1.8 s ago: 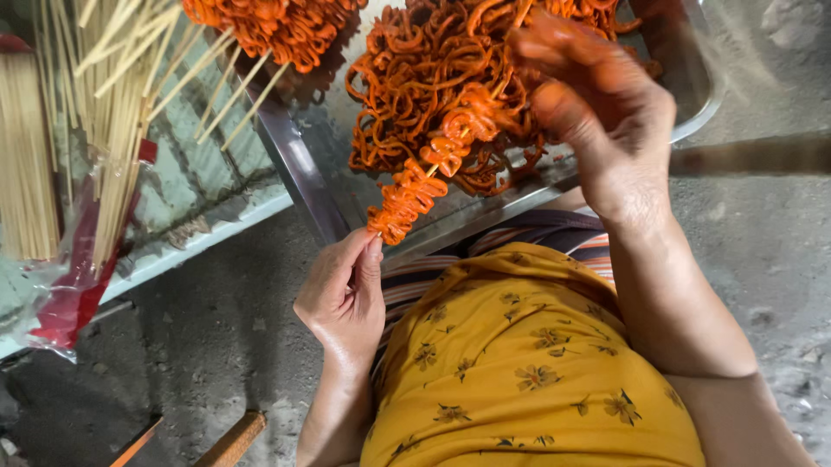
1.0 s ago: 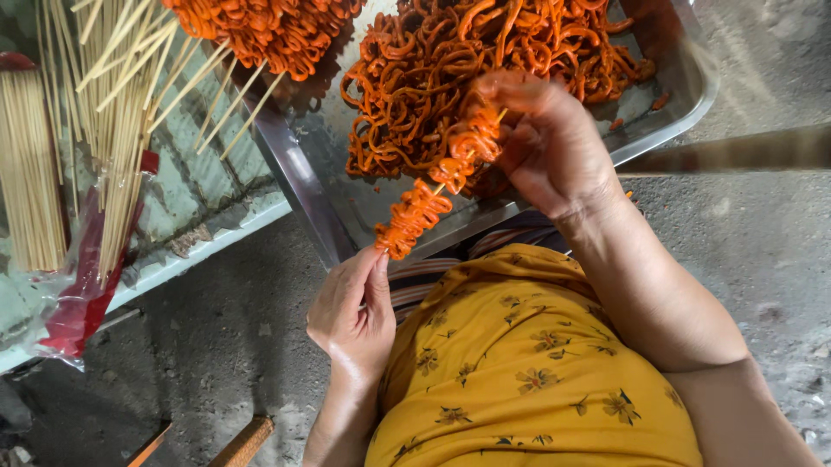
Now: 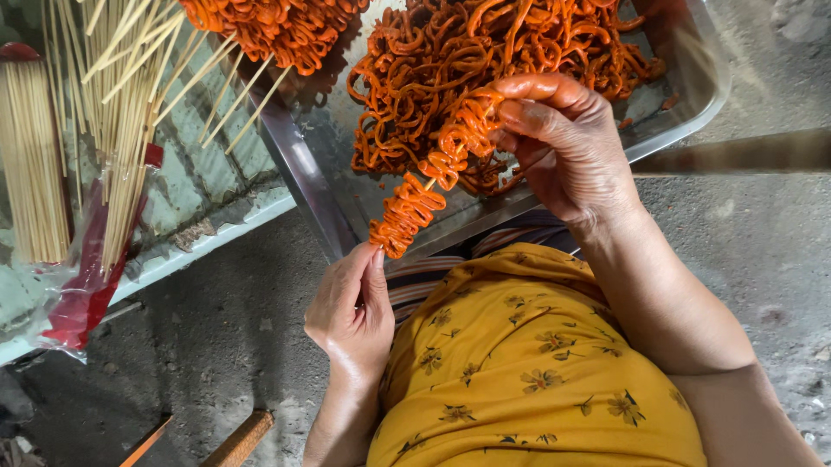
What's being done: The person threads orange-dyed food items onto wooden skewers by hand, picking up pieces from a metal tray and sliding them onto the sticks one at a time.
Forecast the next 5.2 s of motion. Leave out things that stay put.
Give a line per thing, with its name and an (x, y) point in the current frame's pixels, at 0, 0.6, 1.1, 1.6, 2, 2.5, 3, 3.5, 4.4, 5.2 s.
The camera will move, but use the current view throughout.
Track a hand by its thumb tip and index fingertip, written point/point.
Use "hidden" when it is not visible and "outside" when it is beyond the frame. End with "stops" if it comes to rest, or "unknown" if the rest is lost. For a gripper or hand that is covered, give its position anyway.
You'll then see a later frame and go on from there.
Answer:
wooden skewer with orange food: (431, 178) (435, 183) (439, 185) (438, 180) (439, 181) (439, 184) (442, 182) (440, 181) (452, 169) (454, 161)
left hand: (379, 250)/(370, 242) (376, 256)/(368, 247) (381, 257)/(371, 248) (374, 255)/(365, 247) (375, 251)/(367, 245) (375, 254)/(366, 243) (383, 254)/(371, 243) (383, 250)/(373, 240) (397, 247)/(389, 238) (399, 240)/(389, 228)
right hand: (520, 109)/(518, 89) (525, 112)/(524, 97) (534, 88)/(519, 82) (530, 101)/(520, 83) (531, 105)/(525, 89) (530, 111)/(525, 92) (515, 115)/(513, 98) (494, 137)/(488, 107) (484, 148)/(479, 115) (538, 84)/(501, 74)

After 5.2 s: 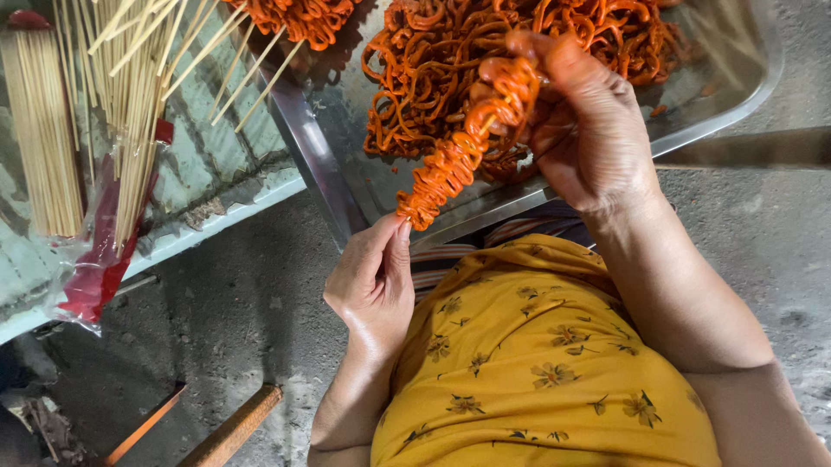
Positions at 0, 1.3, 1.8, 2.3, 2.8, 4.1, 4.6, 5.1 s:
wooden skewer with orange food: (465, 147) (469, 147) (469, 147) (456, 155) (452, 163) (444, 158) (446, 159) (452, 152)
left hand: (406, 227)/(395, 215) (415, 224)/(407, 212) (415, 227)/(408, 212) (398, 229)/(389, 218) (394, 233)/(386, 224) (381, 230)/(374, 221) stops
right hand: (560, 64)/(519, 53) (480, 148)/(479, 103) (489, 137)/(485, 97) (493, 162)/(481, 99) (579, 90)/(580, 72) (563, 73)/(544, 70) (547, 85)/(540, 67) (553, 83)/(552, 72)

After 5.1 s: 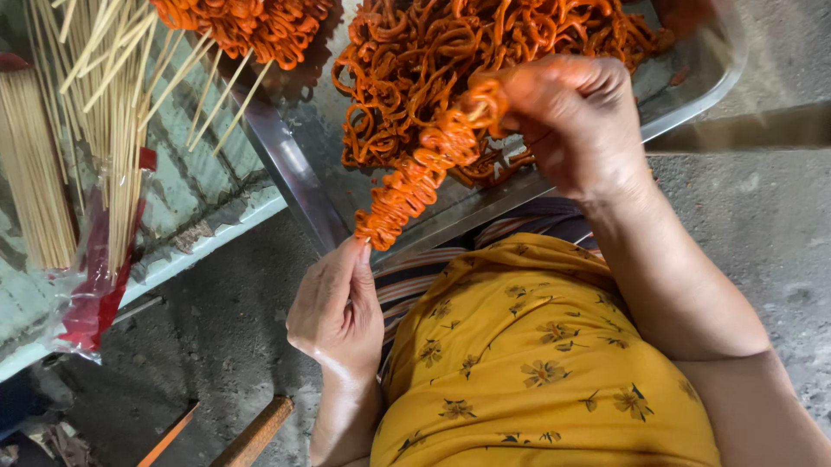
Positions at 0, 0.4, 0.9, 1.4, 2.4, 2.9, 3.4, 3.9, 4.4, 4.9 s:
wooden skewer with orange food: (423, 169) (425, 176) (416, 175) (427, 176) (421, 182) (410, 189) (416, 188) (417, 181) stops
left hand: (364, 245)/(355, 240) (371, 248)/(361, 243) (365, 252)/(355, 245) (372, 255)/(362, 250) (367, 263)/(357, 254) (367, 270)/(356, 258) (357, 264)/(345, 257) (351, 262)/(342, 256) stops
right hand: (515, 93)/(513, 83) (503, 107)/(503, 91) (495, 118)/(486, 75) (502, 85)/(491, 63) (502, 100)/(499, 80) (475, 124)/(473, 98) (494, 114)/(455, 72) (501, 97)/(494, 82) (503, 96)/(492, 83) (498, 91)/(487, 79)

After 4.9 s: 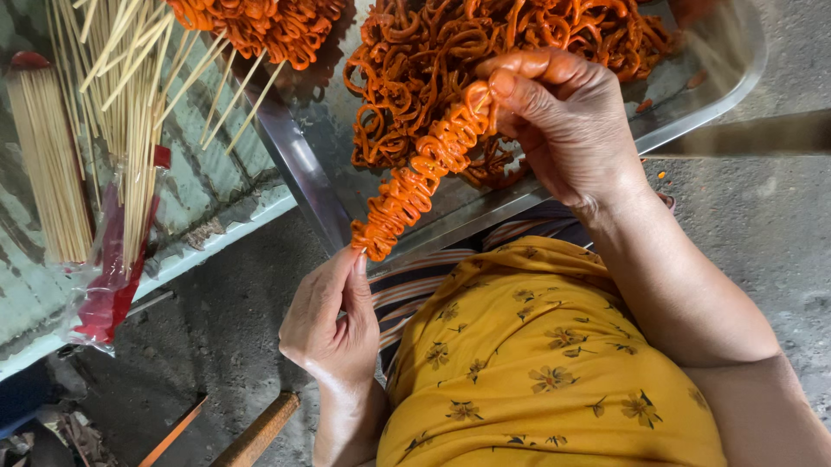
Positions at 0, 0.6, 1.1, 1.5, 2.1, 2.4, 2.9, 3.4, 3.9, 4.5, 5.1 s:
right hand: (509, 83)/(498, 70) (517, 92)/(509, 68) (494, 109)/(493, 84) (505, 99)/(503, 60) (511, 82)/(503, 63) (520, 90)/(505, 72) (519, 92)/(516, 70) (508, 105)/(506, 89) (512, 106)/(504, 79) (495, 116)/(490, 89) (512, 96)/(507, 78)

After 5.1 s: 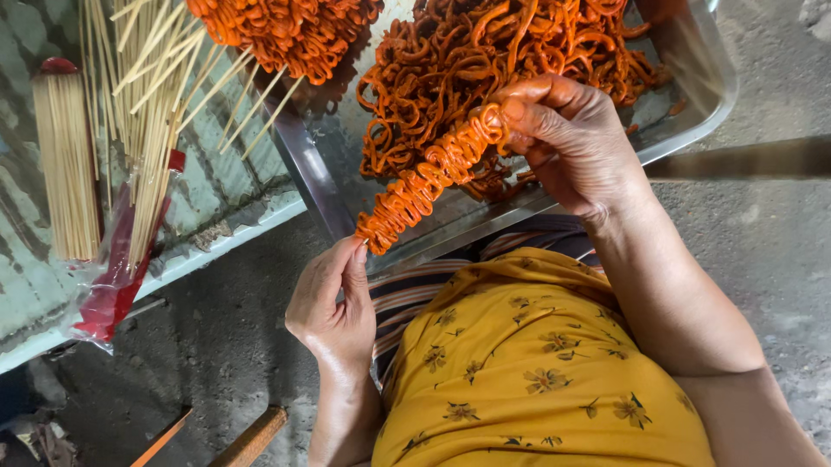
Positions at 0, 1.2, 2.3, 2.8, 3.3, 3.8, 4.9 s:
wooden skewer with orange food: (431, 178) (444, 169) (468, 154) (478, 146) (490, 133) (501, 121) (518, 106)
left hand: (358, 245)/(351, 238) (383, 242)/(372, 231) (405, 231)/(398, 220) (411, 226)/(406, 216) (420, 226)/(415, 213) (430, 216)/(422, 205) (443, 207)/(434, 196)
right hand: (518, 108)/(513, 93) (519, 106)/(508, 96) (483, 138)/(474, 103) (479, 143)/(470, 102) (471, 164)/(472, 115) (461, 184)/(455, 107) (468, 174)/(468, 111)

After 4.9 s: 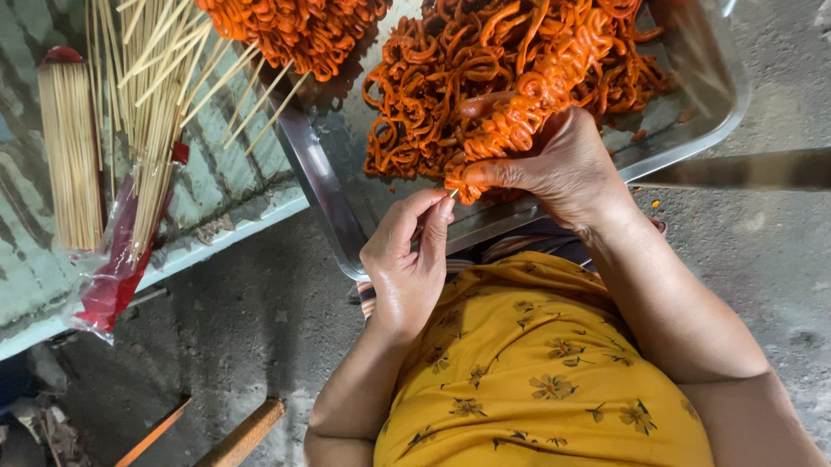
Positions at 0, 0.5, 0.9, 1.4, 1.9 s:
wooden skewer with orange food: (527, 106) (529, 99) (533, 95) (466, 134) (464, 148)
left hand: (448, 205)/(440, 193) (448, 201)/(442, 192) (451, 204)/(445, 195) (399, 217)/(392, 209) (395, 225)/(388, 216)
right hand: (475, 172)/(477, 110) (477, 199)/(466, 99) (471, 189)/(464, 112) (552, 95)/(530, 85) (543, 107)/(534, 105)

